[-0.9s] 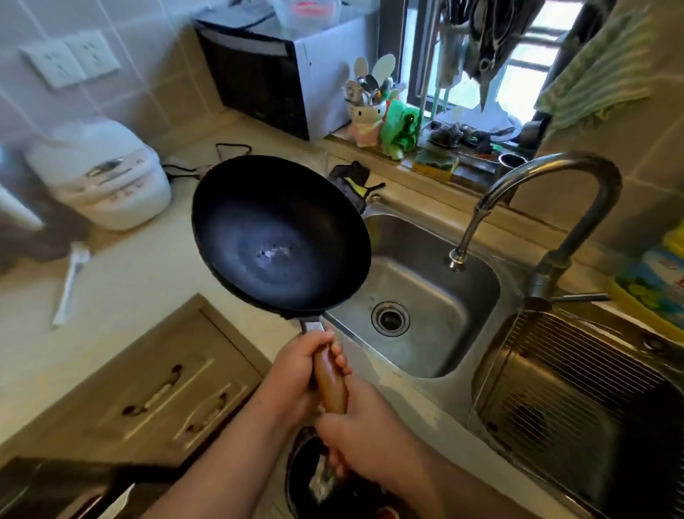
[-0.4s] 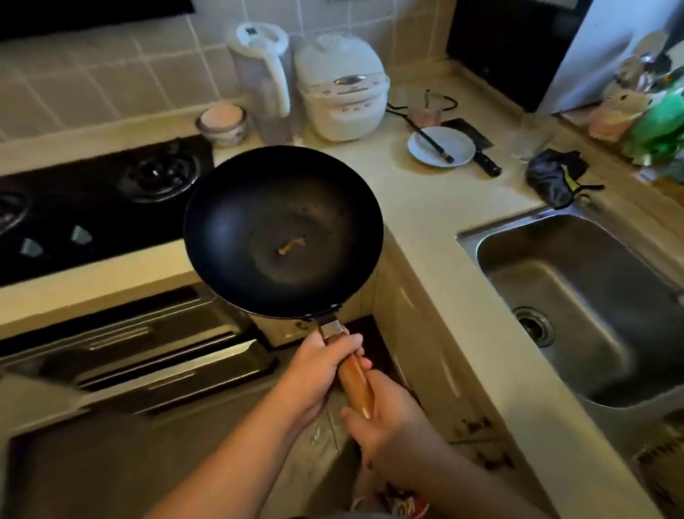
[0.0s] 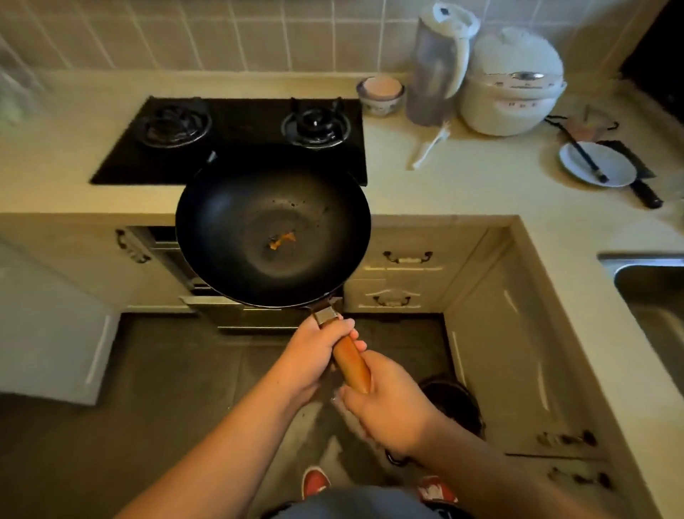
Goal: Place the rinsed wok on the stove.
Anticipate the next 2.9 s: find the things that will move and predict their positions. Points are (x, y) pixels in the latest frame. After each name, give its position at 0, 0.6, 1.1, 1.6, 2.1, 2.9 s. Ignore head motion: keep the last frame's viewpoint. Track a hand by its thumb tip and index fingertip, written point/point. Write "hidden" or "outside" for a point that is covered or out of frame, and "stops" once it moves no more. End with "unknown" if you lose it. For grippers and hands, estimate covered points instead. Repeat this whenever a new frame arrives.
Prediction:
black wok with wooden handle: (274, 230) (7, 239) outside outside outside (13, 85)
left hand: (353, 320)/(353, 320) (152, 291)/(160, 294) (66, 208)/(68, 206) (2, 182)/(3, 183) (7, 160)/(17, 167) (24, 140)/(20, 144)
right hand: (337, 392)/(336, 378) (152, 354)/(144, 346) (76, 253)/(75, 247) outside outside outside

